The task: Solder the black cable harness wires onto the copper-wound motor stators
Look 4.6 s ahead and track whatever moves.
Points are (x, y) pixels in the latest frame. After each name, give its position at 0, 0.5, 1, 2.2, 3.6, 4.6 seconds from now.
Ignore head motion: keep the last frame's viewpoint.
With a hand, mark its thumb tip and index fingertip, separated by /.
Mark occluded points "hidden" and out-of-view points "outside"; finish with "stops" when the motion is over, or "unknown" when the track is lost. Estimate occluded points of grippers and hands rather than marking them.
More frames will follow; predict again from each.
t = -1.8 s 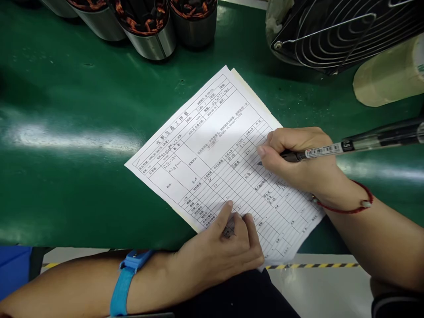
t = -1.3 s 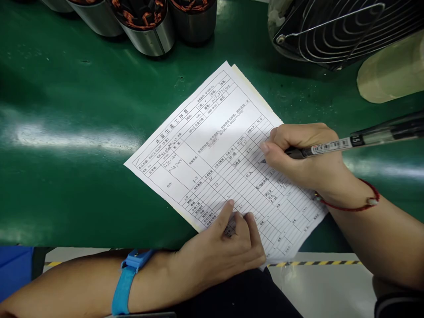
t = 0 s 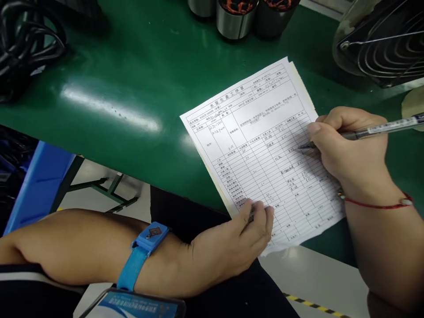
black gel pen: (368, 132) (365, 133) (362, 134) (331, 178) (384, 156) (368, 152)
paper production form: (264, 152) (266, 155) (266, 156) (262, 149) (250, 147) (249, 146)
small translucent pen cap: (250, 217) hidden hidden (254, 216) (269, 196) hidden
left hand: (257, 249)/(273, 222) (254, 249)/(273, 222) (256, 247)/(271, 222) (259, 237)/(272, 224) (276, 227)/(285, 225) (274, 226)/(287, 218)
right hand: (309, 128)/(326, 143) (306, 128)/(319, 142) (302, 127)/(316, 143) (261, 169)/(281, 185) (286, 149)/(310, 164) (289, 147)/(313, 162)

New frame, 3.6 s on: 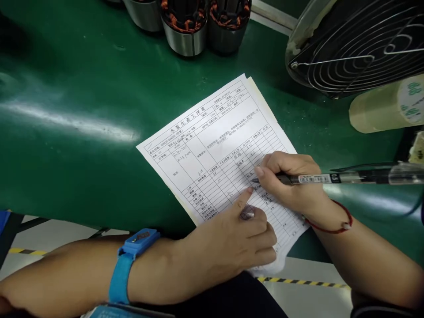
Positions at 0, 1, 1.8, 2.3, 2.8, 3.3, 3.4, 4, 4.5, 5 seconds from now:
black gel pen: (335, 178) (321, 176) (311, 182) (312, 184) (310, 181) (312, 178) (310, 177) (310, 179) stops
paper production form: (224, 163) (225, 161) (221, 157) stops
left hand: (255, 249)/(264, 242) (254, 246)/(266, 233) stops

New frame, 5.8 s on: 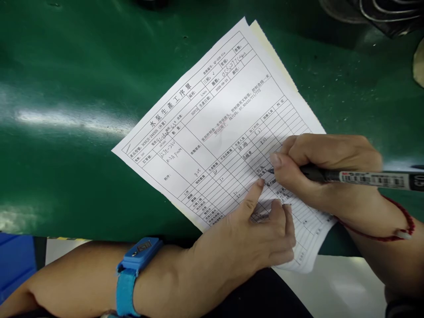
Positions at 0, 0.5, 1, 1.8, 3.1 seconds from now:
black gel pen: (359, 178) (388, 153) (379, 158) (380, 153) hidden
paper production form: (225, 145) (223, 144) (223, 145) (223, 144) (261, 188)
left hand: (271, 247)/(285, 231) (273, 248)/(286, 232) (272, 249)/(286, 232) (271, 249)/(285, 232) (148, 156)/(129, 153)
right hand: (270, 161)/(305, 182) (285, 147)/(324, 166) (278, 151)/(317, 168) (283, 147)/(316, 165) (316, 128)/(344, 153)

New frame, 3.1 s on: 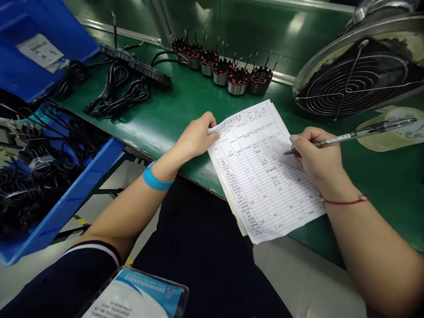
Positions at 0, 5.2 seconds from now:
paper production form: (264, 170) outside
left hand: (215, 136)/(212, 130) (45, 44)/(60, 51)

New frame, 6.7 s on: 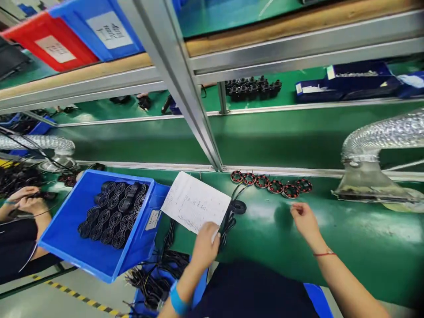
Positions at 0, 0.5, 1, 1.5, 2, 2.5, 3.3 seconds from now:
paper production form: (196, 203) (199, 205) (186, 201) (183, 210) stops
copper-wound motor stator: (290, 190) (294, 207) (316, 218) (346, 231) stops
black cable harness: (233, 214) (233, 214) (233, 214) (233, 213) (243, 220) (245, 225) (245, 227)
left hand: (216, 232)/(220, 227) (231, 228)/(223, 217) (203, 214)/(198, 203) (217, 248)/(216, 246) (209, 245)/(212, 245) (217, 259)/(217, 256) (229, 282)/(235, 280)
right hand: (287, 204)/(289, 205) (293, 214)/(294, 211) unknown

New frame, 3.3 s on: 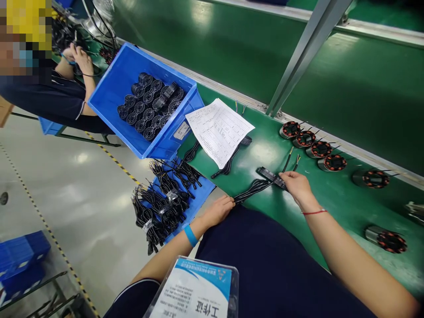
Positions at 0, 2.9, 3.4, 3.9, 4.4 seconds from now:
black cable harness: (266, 180) hidden hidden (259, 186) (271, 191)
left hand: (232, 208)/(237, 209) (224, 164)/(226, 161) (207, 104)/(219, 99) (300, 97)/(313, 96) (264, 193)/(274, 184)

